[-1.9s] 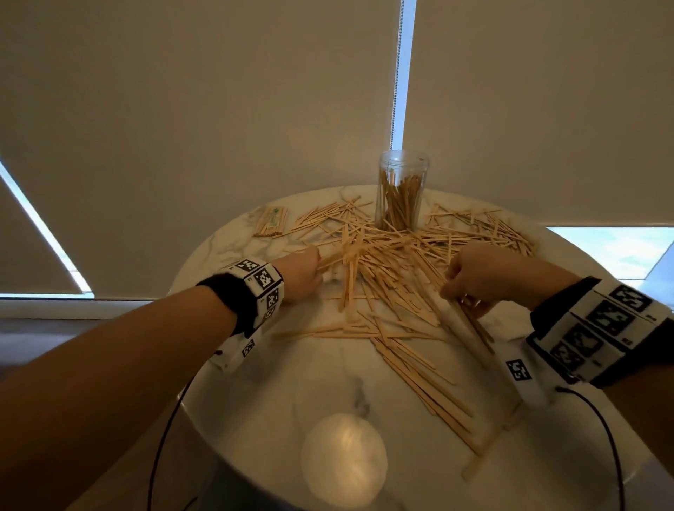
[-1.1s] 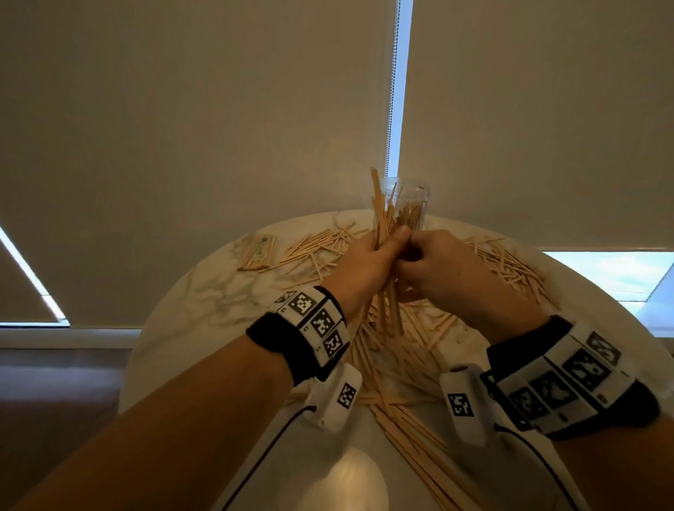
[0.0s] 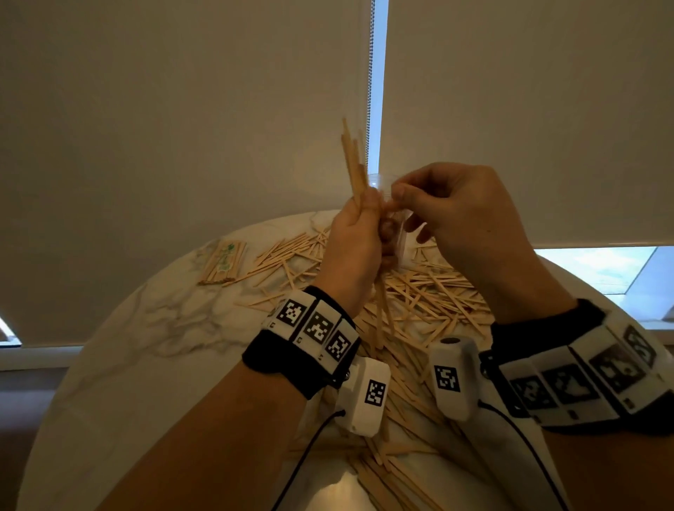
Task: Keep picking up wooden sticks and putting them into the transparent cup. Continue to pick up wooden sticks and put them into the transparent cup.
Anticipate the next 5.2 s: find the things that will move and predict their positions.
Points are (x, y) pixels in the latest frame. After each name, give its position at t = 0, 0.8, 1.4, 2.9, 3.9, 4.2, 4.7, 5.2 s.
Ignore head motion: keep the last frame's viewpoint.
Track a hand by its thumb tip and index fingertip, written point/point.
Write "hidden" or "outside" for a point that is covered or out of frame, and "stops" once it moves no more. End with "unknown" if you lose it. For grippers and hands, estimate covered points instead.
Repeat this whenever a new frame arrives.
bundle of wooden sticks: (364, 216) (426, 212) (403, 251) (377, 212) (390, 179) (386, 213) hidden hidden
left hand: (367, 186)/(393, 206) (438, 234)/(419, 261) (425, 270)/(411, 212) (371, 182)/(365, 199) (406, 209)/(345, 182) (392, 223)/(357, 188) (382, 248)/(343, 224) (326, 477)/(323, 411)
right hand: (394, 181)/(393, 182) (450, 118)/(482, 82) (407, 207)/(408, 244) (392, 176)/(399, 212) (389, 155)/(406, 156) (383, 200)/(388, 195) (390, 169)/(397, 178) (344, 352)/(410, 357)

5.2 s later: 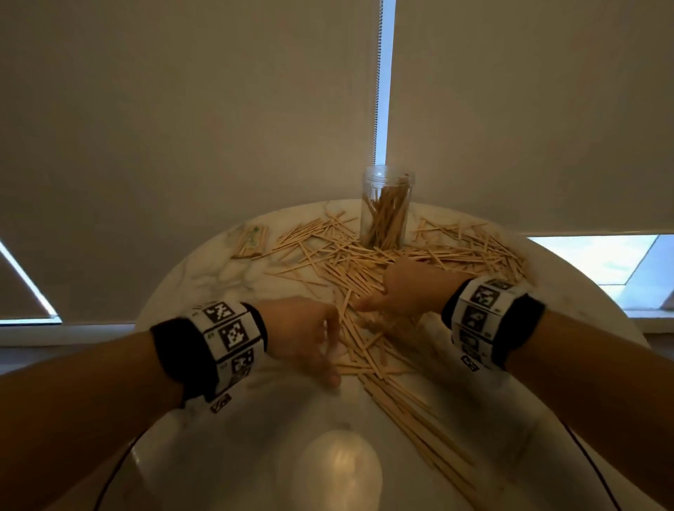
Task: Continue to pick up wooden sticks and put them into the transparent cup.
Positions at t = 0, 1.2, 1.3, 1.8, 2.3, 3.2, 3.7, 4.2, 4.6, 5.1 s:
bundle of wooden sticks: hidden (407, 239) (412, 232) (409, 219) (335, 236) (362, 253) (352, 236) (337, 233) (351, 225) (357, 248)
left hand: (341, 383)/(338, 344) (329, 324)/(330, 313) (328, 311)/(325, 305) (351, 191)/(363, 238) (331, 193)/(342, 216) (384, 212)/(392, 253) (377, 187)/(386, 213) (350, 190)/(348, 215) (361, 204)/(385, 216) (346, 166)/(355, 188)
right hand: (354, 303)/(407, 309) (402, 246)/(410, 253) (404, 238)/(412, 248) (401, 221)/(396, 234) (361, 289)/(367, 293) (381, 193)/(383, 193) (371, 193)/(381, 183) (343, 321)/(339, 288) (347, 266)/(352, 280) (372, 276)/(382, 280)

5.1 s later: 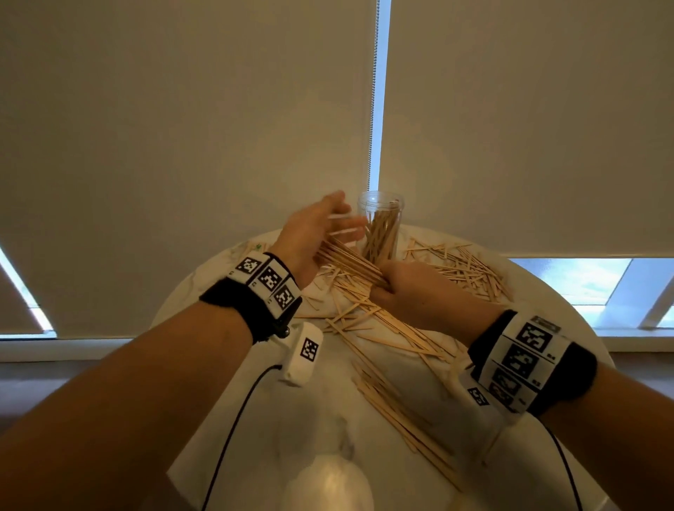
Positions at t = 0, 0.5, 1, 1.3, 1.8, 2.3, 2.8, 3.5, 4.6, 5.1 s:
bundle of wooden sticks: (354, 263) (370, 274) (363, 257) (400, 180) (378, 214) (381, 223) hidden hidden hidden hidden
bundle of wooden sticks: (405, 424) (405, 424) (405, 424) (405, 424) (405, 424) (405, 424) (405, 424) (405, 424) (420, 434) (386, 373)
left hand: (345, 195)/(352, 213) (373, 247)/(351, 265) (356, 229)/(357, 248) (351, 211)/(353, 230) (396, 224)/(379, 214) (390, 229)/(373, 215) (370, 256)/(347, 240) (287, 327)/(293, 307) (404, 418)/(417, 394) (382, 371)/(385, 361)
right hand: (367, 287)/(375, 292) (375, 292)/(380, 274) (357, 252)/(379, 258) (402, 173)/(422, 191) (367, 201)/(381, 203) (367, 199)/(373, 207) (391, 197)/(393, 203) (387, 332)/(411, 330) (405, 341)/(415, 342) (425, 315)/(431, 324)

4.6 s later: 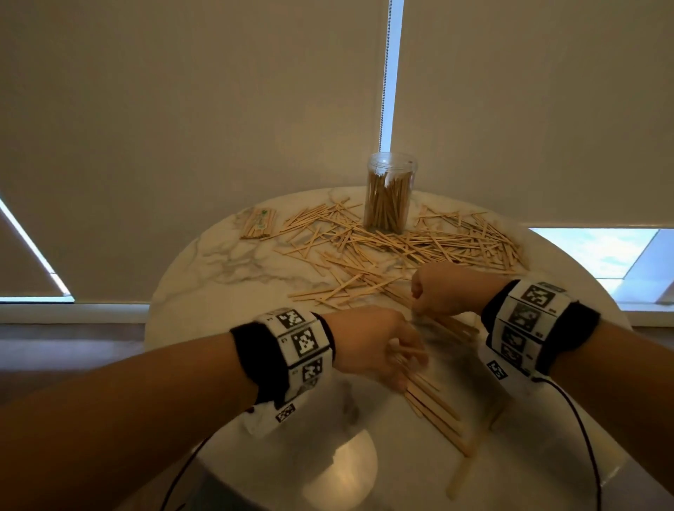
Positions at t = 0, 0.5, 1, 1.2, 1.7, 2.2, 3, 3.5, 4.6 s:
bundle of wooden sticks: (427, 400) (392, 339) (368, 226) (358, 216) (364, 225) (338, 205) (355, 232) (366, 231) (376, 205)
left hand: (411, 384)/(424, 361) (389, 337)/(392, 328) (374, 223)/(381, 242) (368, 198)/(377, 214) (367, 189)/(381, 209) (348, 178)/(355, 210) (357, 184)/(361, 200) (371, 201)/(389, 209) (354, 162)/(370, 196)
right hand: (414, 308)/(424, 310) (436, 282)/(442, 291) (435, 238)/(435, 247) (431, 219)/(424, 228) (366, 236)/(369, 232) (357, 281)/(362, 253) (362, 263)/(370, 239) (371, 273)/(365, 287) (400, 187)/(413, 215)

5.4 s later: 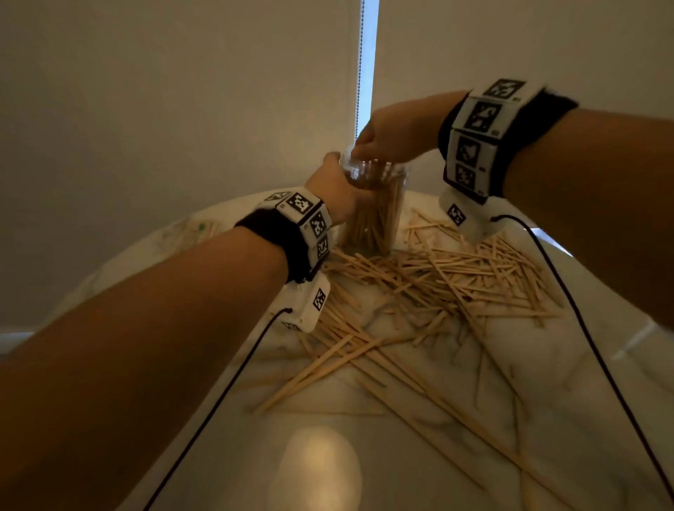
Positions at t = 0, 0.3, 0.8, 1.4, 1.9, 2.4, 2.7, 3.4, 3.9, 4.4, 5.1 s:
bundle of wooden sticks: hidden hidden (346, 376) (340, 408) (335, 385) (369, 318) (470, 376) outside (394, 378) (290, 358) (320, 305)
left hand: (389, 195)/(345, 163) (380, 263)/(348, 250) (334, 418)/(317, 377) (312, 434)/(311, 401) (295, 408)/(323, 373) (414, 297)/(401, 326) (552, 358)/(487, 381) outside (433, 382)/(392, 404) (287, 402)/(286, 383) (328, 335)/(309, 325)
right hand: (354, 149)/(363, 154) (386, 158)/(392, 165) (421, 460)/(471, 447) (440, 454)/(474, 471) (445, 450)/(474, 451) (453, 370)/(440, 359) (523, 416)/(498, 385) outside (530, 453)/(563, 447) (622, 360)/(623, 363) (576, 330)/(571, 339)

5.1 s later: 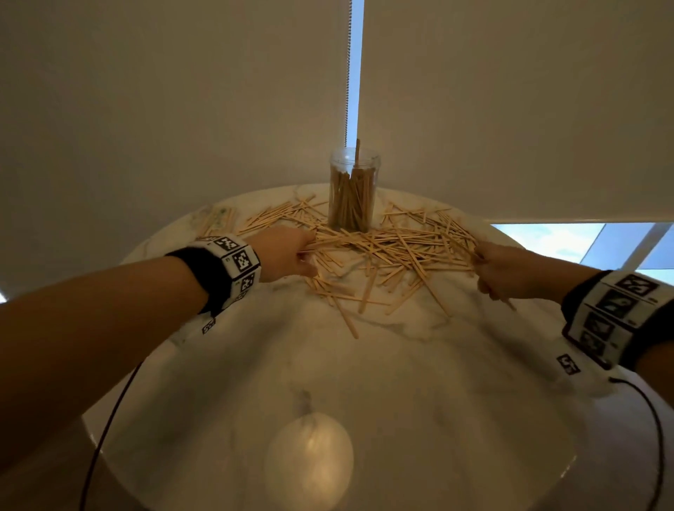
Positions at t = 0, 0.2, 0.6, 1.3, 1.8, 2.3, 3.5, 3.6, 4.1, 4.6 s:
bundle of wooden sticks: (311, 248) (321, 269) (321, 289) (308, 267) (323, 239) (341, 255) (328, 255) (329, 253) (335, 263) (315, 220)
left hand: (316, 268)/(303, 260) (308, 282)/(325, 265) (314, 289)/(324, 279) (317, 270)/(307, 273) (330, 235)/(330, 248) (383, 220)/(369, 257) (337, 225)/(351, 251) (340, 217)/(354, 249) (374, 224)/(375, 242) (314, 195)/(327, 202)
right hand: (478, 264)/(478, 273) (415, 261)/(439, 277) (416, 286)/(432, 292) (421, 314)/(429, 314) (423, 326)/(429, 329) (387, 259)/(378, 277) (335, 242)/(343, 259) (342, 235)/(348, 255) (340, 162)/(340, 149) (319, 261)/(325, 254)

